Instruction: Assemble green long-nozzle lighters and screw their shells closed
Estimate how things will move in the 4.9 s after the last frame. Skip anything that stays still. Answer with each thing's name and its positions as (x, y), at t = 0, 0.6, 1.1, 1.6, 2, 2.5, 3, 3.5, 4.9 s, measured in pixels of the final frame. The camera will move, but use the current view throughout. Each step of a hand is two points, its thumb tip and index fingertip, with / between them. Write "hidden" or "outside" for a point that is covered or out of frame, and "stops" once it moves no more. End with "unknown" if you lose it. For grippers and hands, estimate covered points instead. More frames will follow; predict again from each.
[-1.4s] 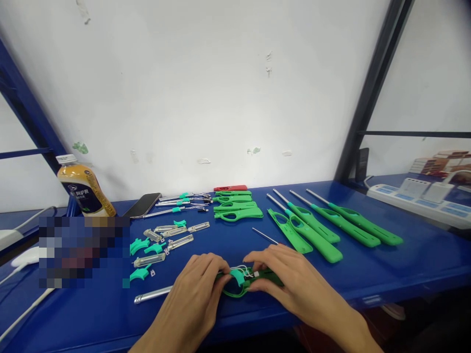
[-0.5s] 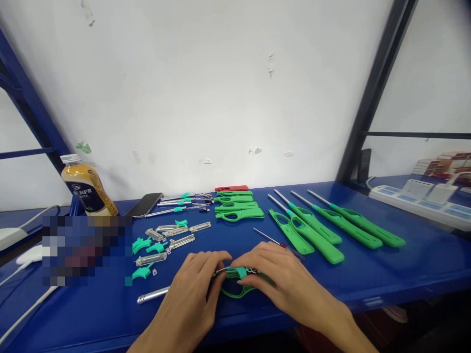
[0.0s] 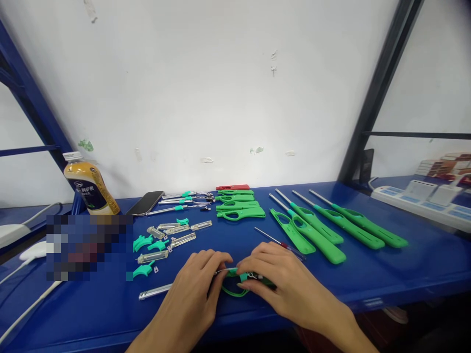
left hand: (219, 268)/(233, 267) (220, 267)/(233, 270) (224, 272)/(236, 273) (227, 277)/(245, 274) (227, 277)/(246, 273) (222, 275)/(240, 266) (206, 276)/(217, 280) (208, 275)/(219, 280) (217, 273)/(228, 279)
right hand: (239, 286)/(235, 279) (240, 286)/(235, 276) (246, 279)/(241, 277) (257, 280)/(256, 284) (257, 280)/(257, 286) (257, 285)/(258, 289) (255, 288)/(244, 262) (254, 292)/(239, 262) (258, 275)/(241, 275)

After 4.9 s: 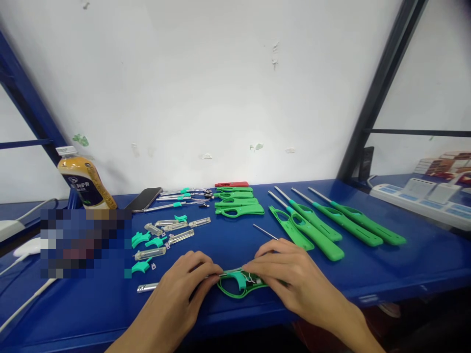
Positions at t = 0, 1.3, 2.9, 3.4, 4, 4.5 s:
clear plastic fuel tank: hidden hidden (235, 287) (257, 262) (257, 263) (260, 259)
small white valve clip: (154, 266) (154, 266) (154, 266) (154, 266) (154, 265) (178, 252)
left hand: (215, 270)/(226, 275) (213, 270)/(226, 269) (209, 290)/(214, 266) (157, 248)/(151, 257) (158, 258)/(153, 266) (180, 254)/(174, 262)
right hand: (256, 272)/(239, 272) (260, 269)/(240, 267) (245, 286)/(233, 275) (264, 265)/(253, 260) (263, 266)/(251, 261) (266, 263)/(255, 258)

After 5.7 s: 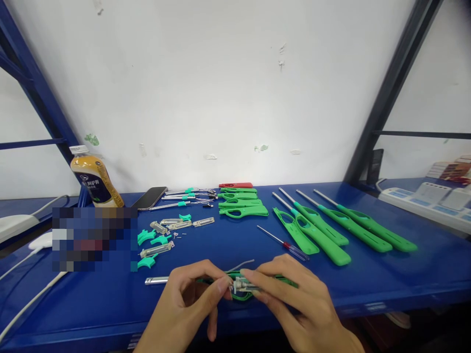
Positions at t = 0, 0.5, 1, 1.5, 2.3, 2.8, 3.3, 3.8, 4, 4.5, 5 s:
clear plastic fuel tank: (249, 285) (248, 287) (249, 289) (249, 288) (250, 288) (246, 292) (244, 294) (248, 291) (290, 249) (279, 264) (276, 271)
small white valve clip: (230, 284) (230, 282) (231, 283) (232, 284) (235, 288) (235, 292) (233, 295) (237, 293) (276, 243) (264, 261) (260, 268)
left hand: (236, 275)/(232, 300) (232, 273)/(229, 301) (233, 272)/(226, 301) (233, 274)/(226, 303) (236, 279)/(228, 304) (238, 292)/(227, 312) (232, 290)/(223, 313) (236, 290)/(230, 317) (227, 265)/(229, 276) (244, 263)/(255, 268) (240, 263)/(251, 271)
right hand: (262, 289)/(243, 275) (259, 292)/(242, 278) (260, 295)/(243, 280) (260, 295)/(243, 279) (261, 292)/(243, 278) (268, 286)/(242, 280) (266, 288)/(235, 279) (261, 287)/(242, 277) (290, 254)/(276, 250) (269, 255)/(286, 281) (268, 265)/(275, 287)

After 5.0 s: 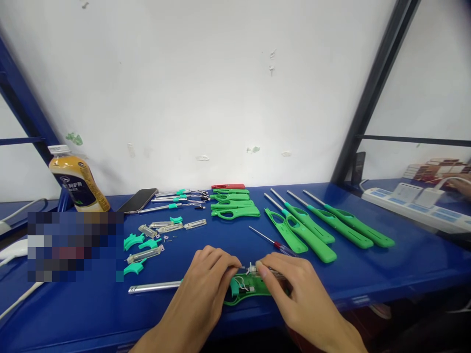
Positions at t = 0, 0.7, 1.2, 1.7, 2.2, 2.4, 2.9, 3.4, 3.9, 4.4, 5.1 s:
left hand: (231, 265)/(242, 272) (231, 265)/(243, 274) (230, 267)/(243, 276) (233, 269)/(242, 280) (232, 269)/(242, 279) (232, 271)/(242, 280) (232, 272)/(242, 282) (231, 268)/(239, 276) (232, 269)/(240, 280) (225, 279)/(235, 264) (212, 285)/(237, 275)
right hand: (259, 266)/(265, 288) (258, 266)/(266, 290) (258, 266)/(268, 290) (258, 269)/(256, 286) (255, 274)/(250, 284) (256, 273)/(249, 284) (253, 277)/(245, 281) (253, 276)/(244, 278) (252, 280)/(239, 269) (254, 276)/(244, 278) (256, 268)/(250, 278)

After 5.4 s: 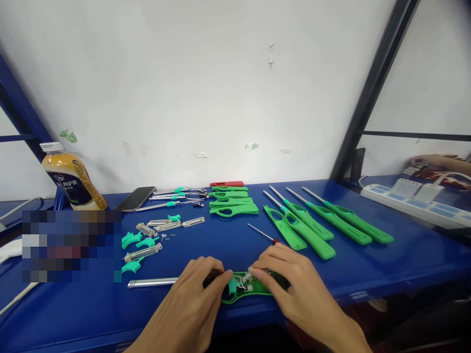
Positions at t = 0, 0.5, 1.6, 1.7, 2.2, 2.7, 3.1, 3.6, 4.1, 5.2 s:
green shell cover half: (286, 230) (286, 230) (286, 230) (286, 230) (286, 230) (285, 224) (256, 258) (249, 272) (245, 283) (244, 282)
left hand: (212, 283)/(238, 275) (212, 284)/(241, 276) (225, 291)/(244, 286) (225, 292)/(244, 286) (213, 280)/(233, 263) (202, 267)/(220, 257) (182, 260)/(210, 236) (185, 265)/(211, 259) (197, 274)/(209, 279) (195, 274)/(206, 280)
right hand: (254, 267)/(251, 281) (253, 272)/(249, 284) (281, 241)/(274, 238) (290, 237)/(284, 233) (289, 236)/(284, 237) (291, 228)/(278, 222) (284, 257)/(270, 246) (266, 280)/(255, 260) (259, 290)/(247, 273) (256, 285)/(246, 269)

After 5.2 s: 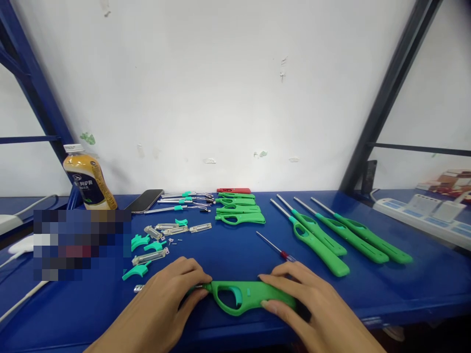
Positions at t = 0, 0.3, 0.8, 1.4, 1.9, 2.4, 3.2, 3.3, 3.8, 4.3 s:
green lighter body with metal nozzle: (247, 298) (248, 298) (248, 297) (248, 293) (250, 294) (256, 292) (260, 295) (260, 297) stops
teal trigger with igniter: (237, 294) (237, 294) (237, 294) (239, 293) (245, 296) (249, 293) (252, 294) stops
green shell cover half: (255, 295) (255, 295) (255, 294) (254, 289) (257, 290) (263, 289) (267, 292) (268, 294) (270, 296) (270, 298)
left hand: (202, 282)/(213, 290) (203, 285)/(214, 293) (190, 289)/(210, 278) (193, 287)/(214, 277) (192, 297)/(222, 278) (202, 289)/(230, 270) (201, 287)/(234, 273) (203, 288)/(238, 273) (208, 286)/(234, 273) (204, 287)/(234, 277)
right hand: (265, 300)/(254, 281) (265, 300)/(253, 281) (265, 299)/(254, 279) (262, 301)/(254, 284) (271, 299)/(257, 277) (274, 293)/(263, 275) (277, 291)/(266, 278) (277, 291)/(266, 278) (272, 312)/(262, 287) (270, 311)/(265, 306)

